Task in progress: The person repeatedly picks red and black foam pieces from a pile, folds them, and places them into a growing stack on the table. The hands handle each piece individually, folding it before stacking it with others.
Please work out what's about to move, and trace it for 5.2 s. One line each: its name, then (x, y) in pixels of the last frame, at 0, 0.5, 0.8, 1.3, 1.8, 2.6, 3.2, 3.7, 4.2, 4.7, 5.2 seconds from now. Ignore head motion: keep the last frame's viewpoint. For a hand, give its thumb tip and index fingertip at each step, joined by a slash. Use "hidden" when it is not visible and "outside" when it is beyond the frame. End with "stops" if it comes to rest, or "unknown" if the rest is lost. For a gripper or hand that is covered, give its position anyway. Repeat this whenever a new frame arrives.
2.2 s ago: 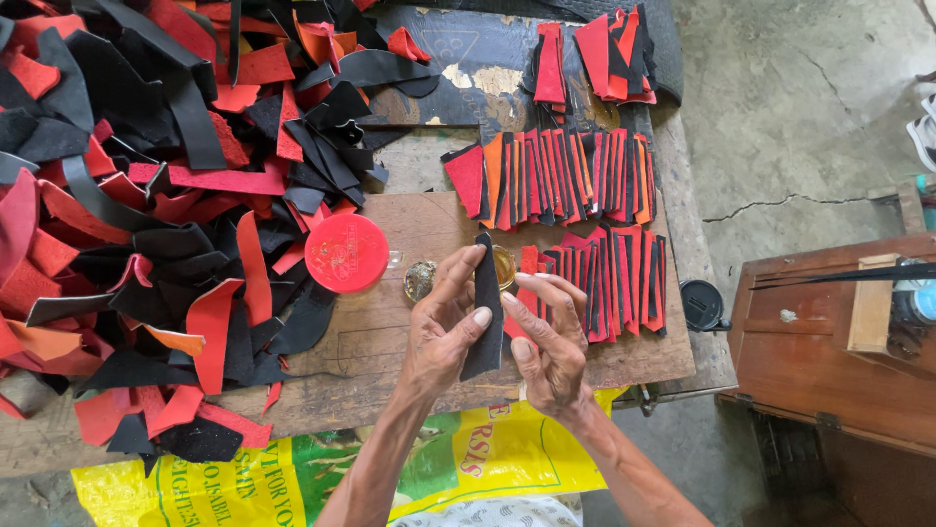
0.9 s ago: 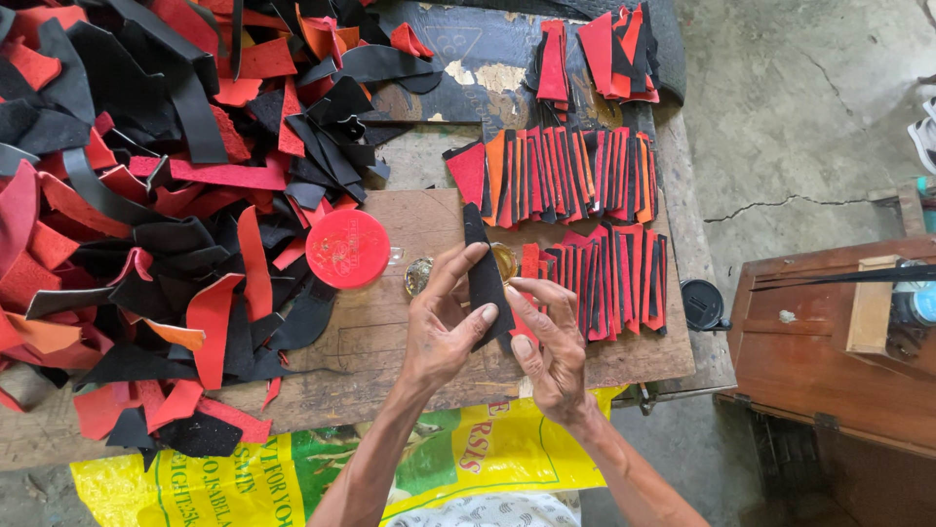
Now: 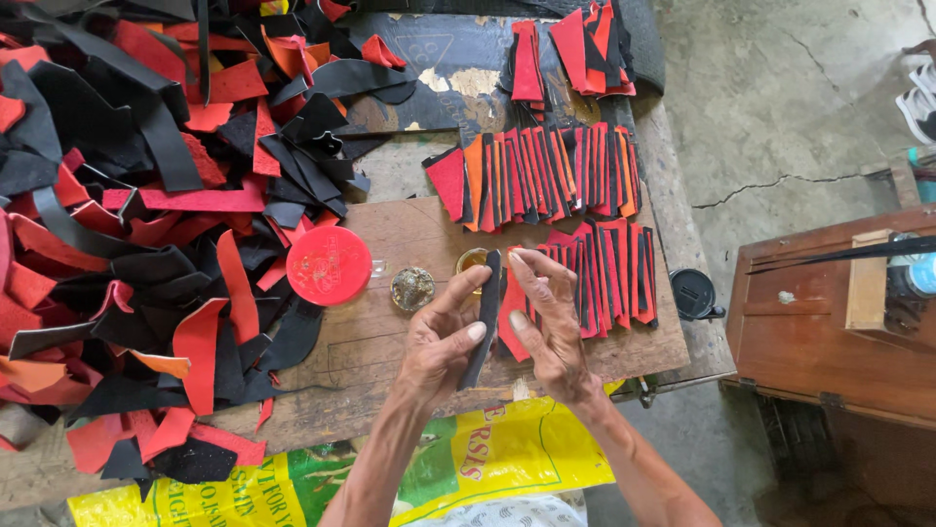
black tapered foam piece: (486, 315) (481, 306) (487, 288) (501, 97) (518, 82) hidden hidden (511, 73) stops
red tapered foam piece: (569, 47) (569, 47) (569, 47) (569, 47) (569, 47) (569, 47) (578, 60) (535, 97) (441, 176) (438, 321) (459, 346)
left hand: (482, 333)/(484, 275) (486, 312)/(483, 257) (491, 291)/(482, 240) (495, 111)/(502, 56) (517, 86)/(521, 42) (560, 63)/(555, 15) (562, 67)/outside outside/(542, 2) (445, 239)/(446, 212) (434, 342)/(434, 303) (457, 354)/(457, 287)
right hand: (515, 316)/(512, 259) (537, 335)/(519, 321) (540, 324)/(521, 293) (589, 293)/(586, 266) (593, 268)/(598, 236) (608, 237)/(626, 198) (605, 246)/(622, 211) (545, 281)/(524, 263) (503, 289)/(481, 283) (502, 287)/(478, 288) (482, 311)/(484, 270)

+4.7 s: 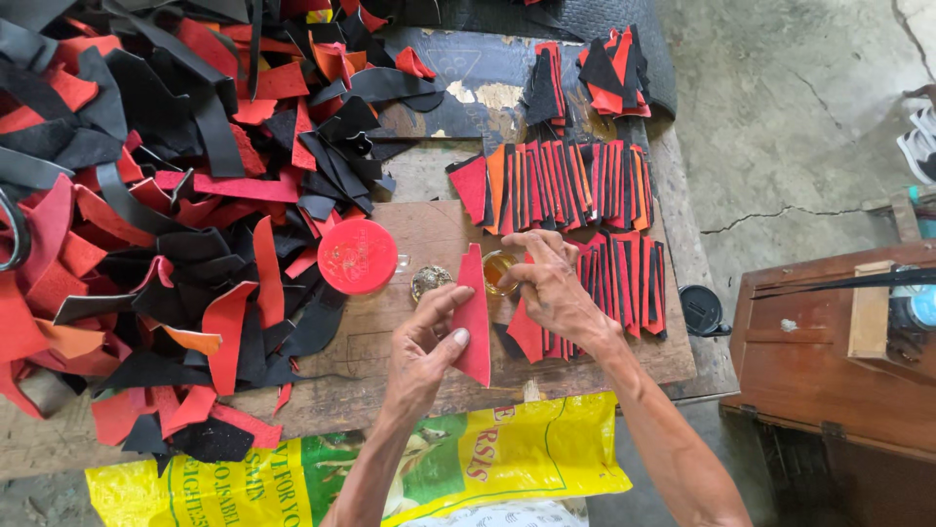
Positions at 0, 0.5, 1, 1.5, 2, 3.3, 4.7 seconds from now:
red tapered foam piece: (471, 315) (493, 337) (498, 338) (500, 339) (500, 332) (497, 298) (472, 285)
left hand: (464, 335)/(466, 298) (490, 346)/(491, 283) (497, 347)/(501, 282) (501, 345)/(504, 281) (501, 339)/(500, 274) (506, 328)/(489, 261) (507, 330)/(450, 240)
right hand: (528, 289)/(505, 288) (515, 307)/(521, 268) (518, 312)/(519, 275) (521, 318)/(520, 277) (519, 330)/(519, 290) (528, 350)/(519, 302) (518, 353)/(520, 330)

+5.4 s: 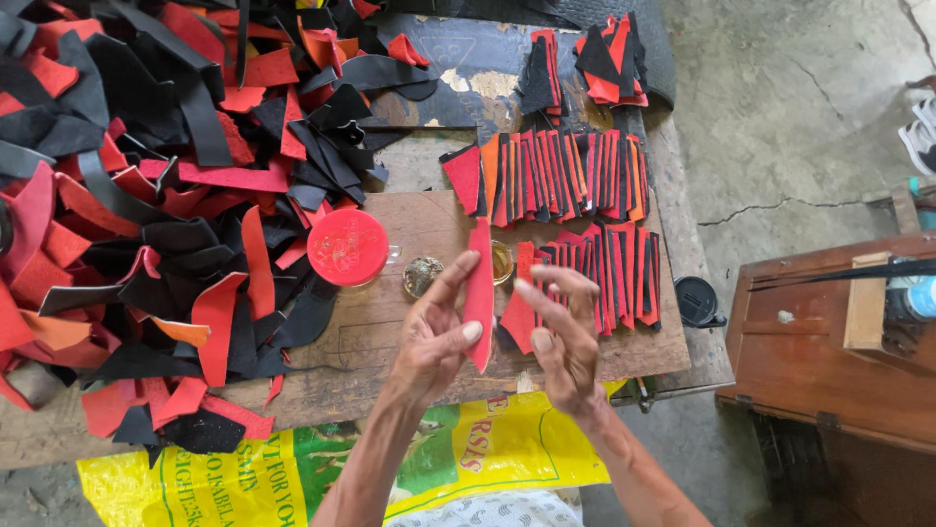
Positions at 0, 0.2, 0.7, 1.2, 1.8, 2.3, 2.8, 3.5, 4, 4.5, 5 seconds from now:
red tapered foam piece: (480, 293) (495, 319) (493, 308) (469, 266) (534, 75) stops
black triangular foam piece: (595, 56) (595, 56) (595, 56) (595, 56) (595, 56) (595, 56) (595, 56) (595, 56) (605, 58) (603, 52) (586, 13)
left hand: (478, 330)/(471, 256) (489, 356)/(494, 281) (494, 343)/(490, 269) (481, 295)/(453, 235) (526, 95)/(530, 59) (530, 90)/(530, 62) (550, 71)/(547, 41) (603, 88)/(582, 31) (604, 91)/(577, 33) (588, 60)/(574, 9) (571, 30)/(579, 1)
right hand: (535, 338)/(522, 292) (527, 314)/(524, 257) (521, 333)/(513, 278) (519, 356)/(511, 309) (604, 299)/(591, 266) (604, 278)/(599, 248) (618, 267)/(611, 241) (615, 265)/(613, 239) (616, 270)/(613, 244) (636, 253)/(637, 227) (573, 256)/(563, 228)

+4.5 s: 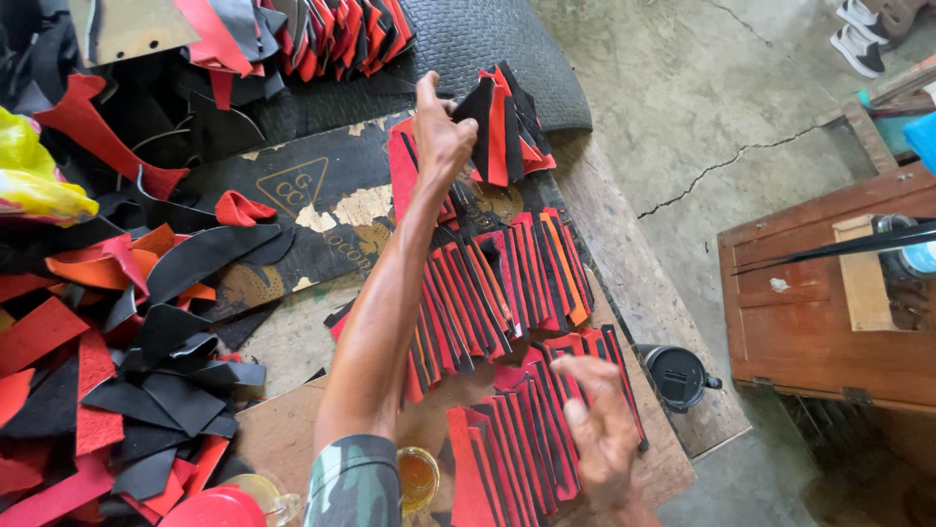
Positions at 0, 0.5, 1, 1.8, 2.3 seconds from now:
black triangular foam piece: (474, 120) (411, 150) outside outside outside
left hand: (463, 122)/(426, 70) (412, 144)/(409, 111) outside/(277, 502) outside outside
right hand: (575, 401)/(568, 362) (498, 449)/(472, 430) (454, 484)/(408, 482) (448, 483)/(415, 491) outside

